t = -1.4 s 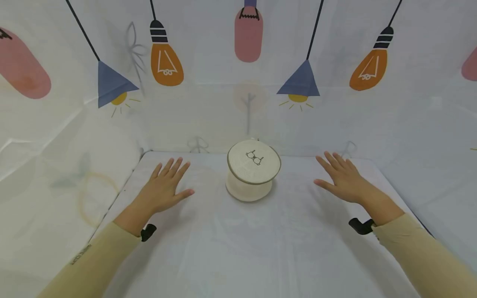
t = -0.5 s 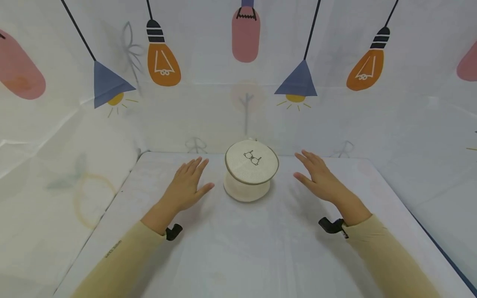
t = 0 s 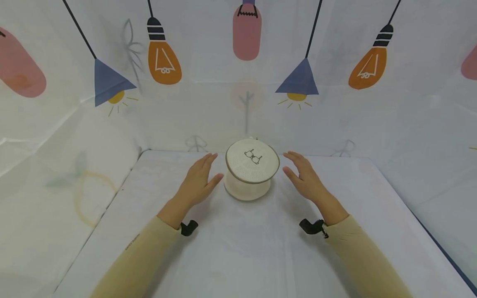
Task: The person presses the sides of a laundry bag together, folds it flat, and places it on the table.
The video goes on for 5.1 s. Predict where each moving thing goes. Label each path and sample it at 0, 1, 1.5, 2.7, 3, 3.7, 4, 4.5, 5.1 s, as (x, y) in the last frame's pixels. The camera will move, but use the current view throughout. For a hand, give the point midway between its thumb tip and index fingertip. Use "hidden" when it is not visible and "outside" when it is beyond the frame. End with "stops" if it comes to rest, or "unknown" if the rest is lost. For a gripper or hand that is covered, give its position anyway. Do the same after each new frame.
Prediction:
left hand: (219, 164) (233, 153) (235, 154) (236, 156) (236, 156) (240, 159) (241, 161) stops
right hand: (286, 162) (275, 153) (273, 155) stops

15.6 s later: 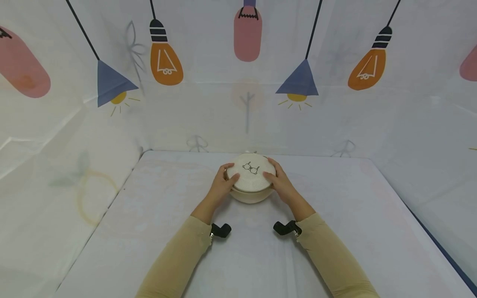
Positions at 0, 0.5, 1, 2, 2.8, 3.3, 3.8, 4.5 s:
left hand: (237, 169) (235, 169) (236, 171) (241, 176) (240, 180) (240, 181) stops
right hand: (267, 165) (269, 166) (269, 168) (266, 172) (265, 178) (263, 178) (262, 180) (261, 182)

